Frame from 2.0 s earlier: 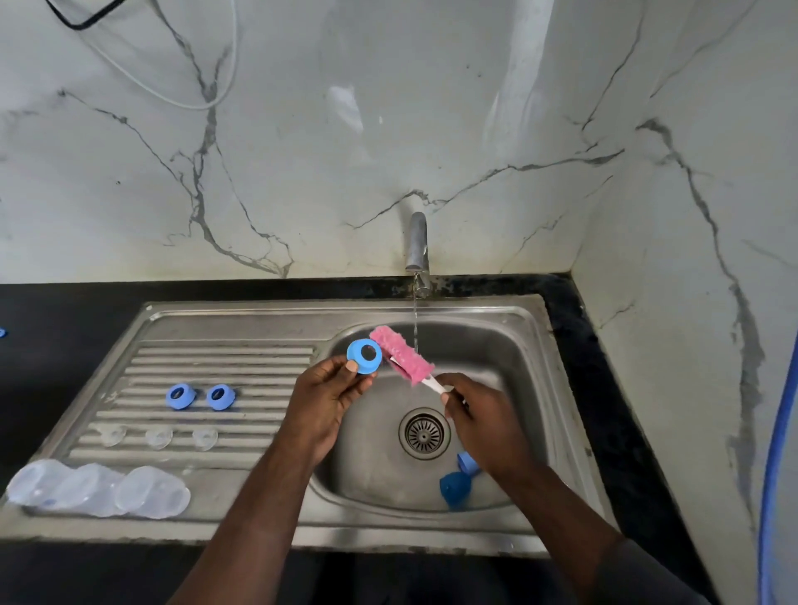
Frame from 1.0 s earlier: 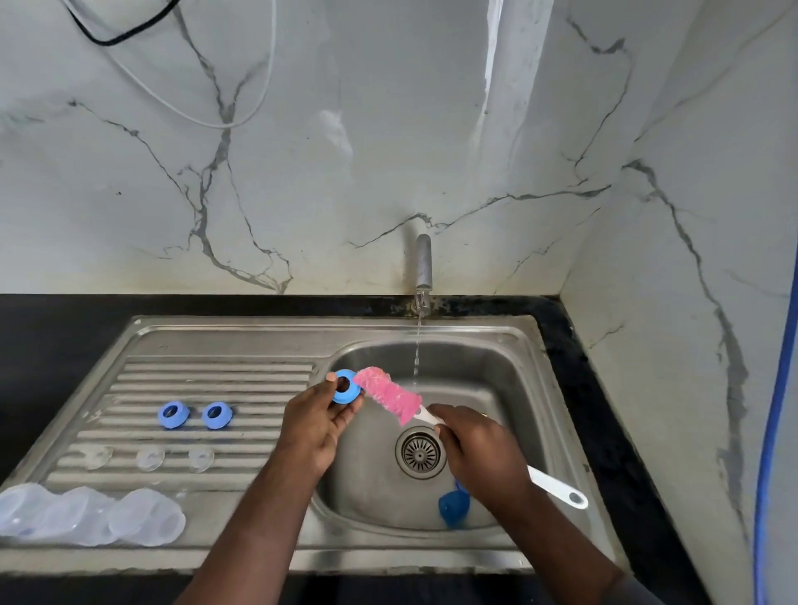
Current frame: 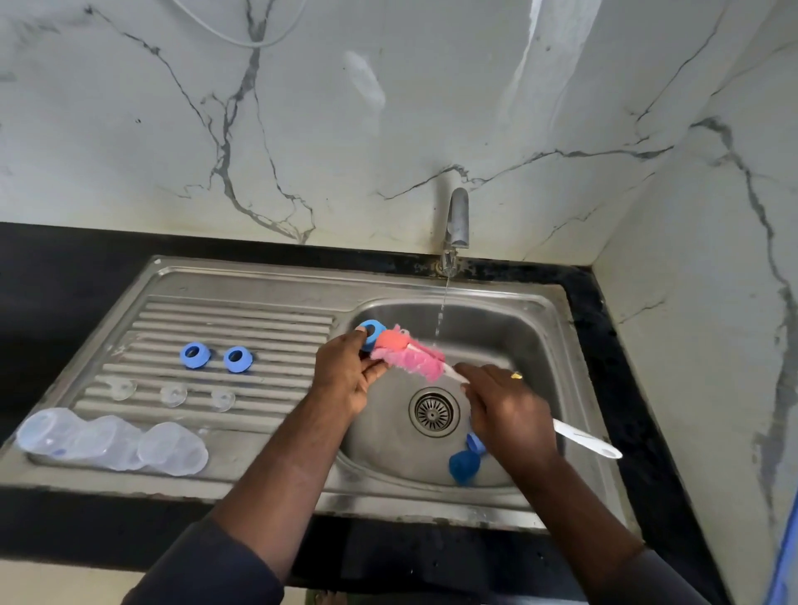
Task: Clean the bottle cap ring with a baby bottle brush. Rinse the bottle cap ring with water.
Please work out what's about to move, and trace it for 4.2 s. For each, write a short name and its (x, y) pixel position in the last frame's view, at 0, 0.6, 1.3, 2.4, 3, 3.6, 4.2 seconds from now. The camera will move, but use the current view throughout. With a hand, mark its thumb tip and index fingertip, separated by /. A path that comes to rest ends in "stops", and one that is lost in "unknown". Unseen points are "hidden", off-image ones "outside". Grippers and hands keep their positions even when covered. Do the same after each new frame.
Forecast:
light blue bottle cap ring: (370, 334) (380, 334) (376, 339) (387, 367) (365, 328) (374, 328) (390, 333)
pink sponge bottle brush with white handle: (420, 359) (433, 357) (440, 350) (428, 370) (405, 341) (413, 346) (455, 351)
left hand: (369, 330)/(375, 331) (375, 331)/(380, 326) (385, 330)/(384, 321) (389, 360)/(394, 351) (362, 325)/(370, 314) (376, 334)/(380, 312) (389, 340)/(389, 319)
right hand: (475, 387)/(463, 369) (482, 385)/(471, 366) (481, 382)/(473, 363) (473, 379)/(462, 370) (429, 361)/(434, 345) (434, 352)/(440, 367) (479, 361)/(470, 376)

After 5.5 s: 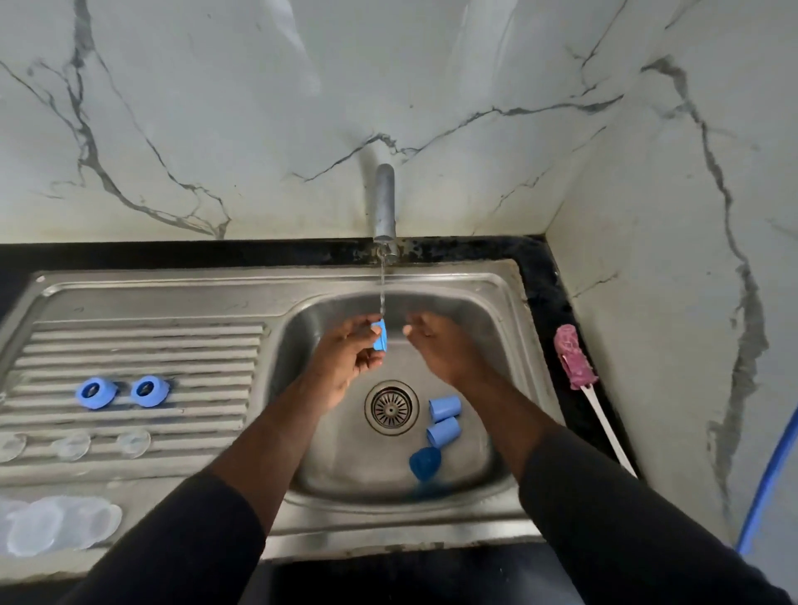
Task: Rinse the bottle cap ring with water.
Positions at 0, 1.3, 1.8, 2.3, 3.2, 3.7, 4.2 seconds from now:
light blue bottle cap ring: (380, 334) (375, 292) (389, 297) (387, 292) (372, 293) (386, 296) (383, 307)
left hand: (380, 332)/(383, 321) (376, 289)/(376, 280) (393, 313)/(388, 288) (377, 302)/(377, 282) (359, 303)/(364, 286) (378, 286)/(383, 285) (371, 315)/(378, 306)
right hand: (406, 329)/(404, 327) (381, 291)/(374, 280) (386, 303)/(390, 287) (390, 296)/(385, 284) (375, 296)/(369, 283) (378, 310)/(385, 286) (377, 320)/(384, 292)

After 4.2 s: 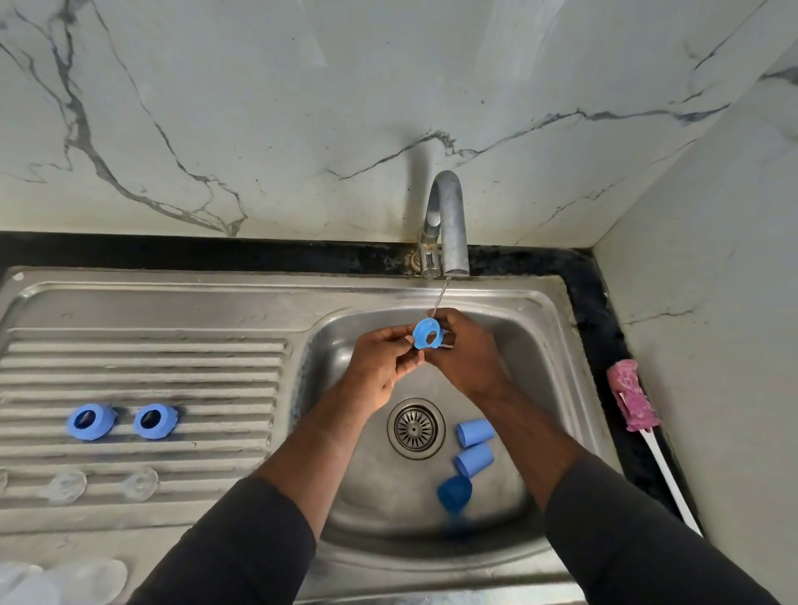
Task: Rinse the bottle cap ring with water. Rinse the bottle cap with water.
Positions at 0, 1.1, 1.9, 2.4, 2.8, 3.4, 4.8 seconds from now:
light blue bottle cap ring: (428, 334) (429, 341) (430, 378) (383, 396) (139, 415) outside (19, 428)
left hand: (412, 342)/(421, 333) (412, 339)/(416, 336) (409, 385)/(414, 382) (367, 416)/(365, 418) (111, 432)/(121, 442) outside (388, 445)/(386, 444)
right hand: (421, 350)/(428, 317) (420, 357)/(426, 334) (422, 394)/(425, 370) (381, 415)/(388, 384) (151, 444)/(146, 404) (19, 433)/(8, 413) (476, 474)/(449, 462)

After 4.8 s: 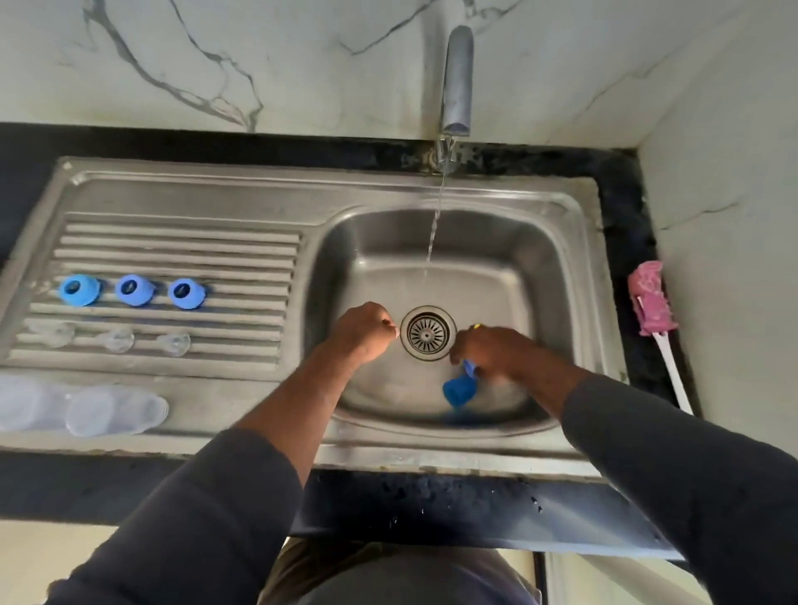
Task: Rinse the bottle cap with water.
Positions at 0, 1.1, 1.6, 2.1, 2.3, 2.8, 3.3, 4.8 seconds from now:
dark blue bottle cap: (459, 390) (445, 207) (443, 217) (441, 210) (435, 216) (445, 198) (444, 209) (488, 306)
left hand: (393, 331)/(393, 333) (427, 214)/(433, 200) (432, 197)/(442, 213) (448, 213)/(440, 193) (402, 219)/(409, 210) (397, 220)/(405, 216) (428, 217)/(427, 194) (492, 302)/(491, 316)
right hand: (479, 370)/(455, 359) (433, 220)/(453, 203) (450, 182)/(438, 209) (440, 205)/(439, 206) (414, 231)/(429, 201) (425, 216)/(448, 182) (449, 204)/(437, 200) (539, 309)/(532, 306)

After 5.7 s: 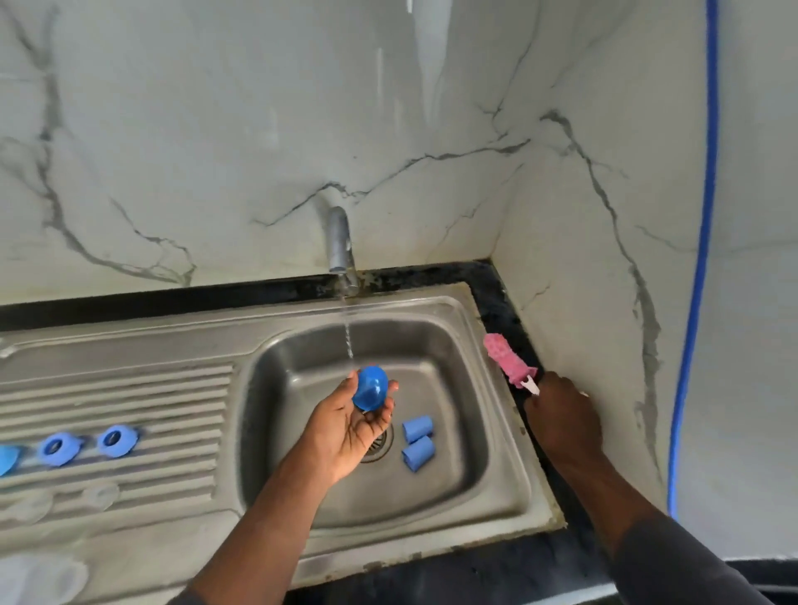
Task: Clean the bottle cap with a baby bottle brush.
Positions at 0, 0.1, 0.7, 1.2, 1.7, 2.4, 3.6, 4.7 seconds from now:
pink sponge bottle brush with white handle: (514, 367) (486, 357) (304, 345) (307, 347) (330, 349) (349, 355) (363, 341) (376, 344)
dark blue bottle cap: (369, 388) (348, 385) (265, 366) (271, 358) (297, 360) (323, 364) (324, 350) (342, 350)
left hand: (359, 372)/(381, 374) (335, 371)/(358, 368) (253, 352)/(270, 351) (256, 347)/(276, 343) (284, 344)/(304, 338) (316, 348)/(341, 346) (323, 342)/(340, 335) (329, 347)/(339, 325)
right hand: (540, 404)/(542, 401) (511, 397)/(515, 395) (320, 385)/(326, 394) (323, 388)/(331, 393) (348, 390)/(357, 392) (377, 394)/(387, 399) (387, 386)/(393, 395) (404, 386)/(410, 395)

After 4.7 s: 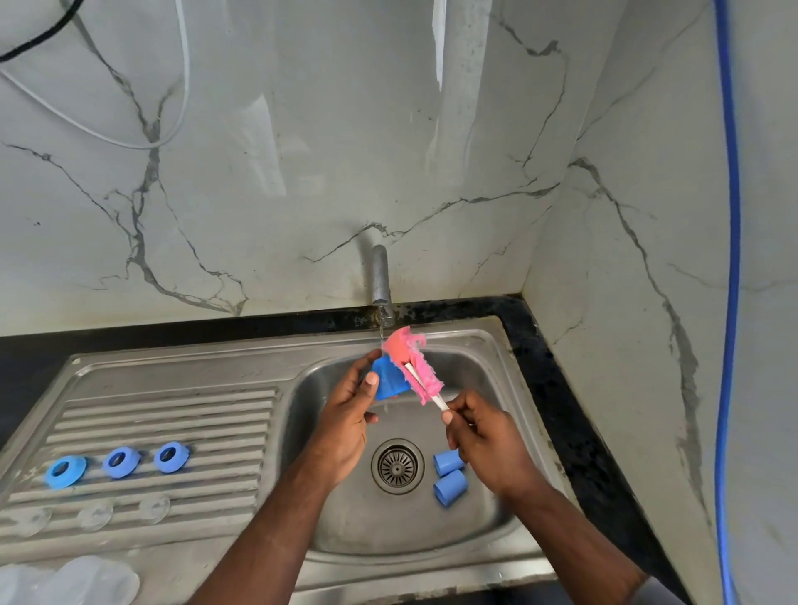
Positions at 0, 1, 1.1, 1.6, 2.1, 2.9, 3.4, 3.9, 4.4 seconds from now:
pink sponge bottle brush with white handle: (419, 373) (405, 412) (405, 418) (395, 381) (383, 386) (359, 398) (359, 396) (391, 394) (409, 383)
dark blue bottle cap: (389, 377) (371, 382) (374, 397) (364, 375) (357, 370) (338, 376) (335, 376) (364, 374) (377, 361)
left hand: (378, 373)/(386, 354) (361, 377)/(371, 362) (369, 390)/(377, 376) (358, 375)/(365, 357) (359, 373)/(358, 351) (336, 354)/(347, 335) (330, 343)/(343, 353) (352, 361)/(368, 354) (372, 362)/(374, 334)
right hand: (446, 414)/(452, 423) (439, 431)/(426, 432) (442, 426)/(431, 417) (429, 403)/(438, 404) (421, 399)/(416, 395) (380, 418)/(390, 406) (372, 420)/(380, 415) (405, 402)/(420, 425) (426, 393)/(426, 408)

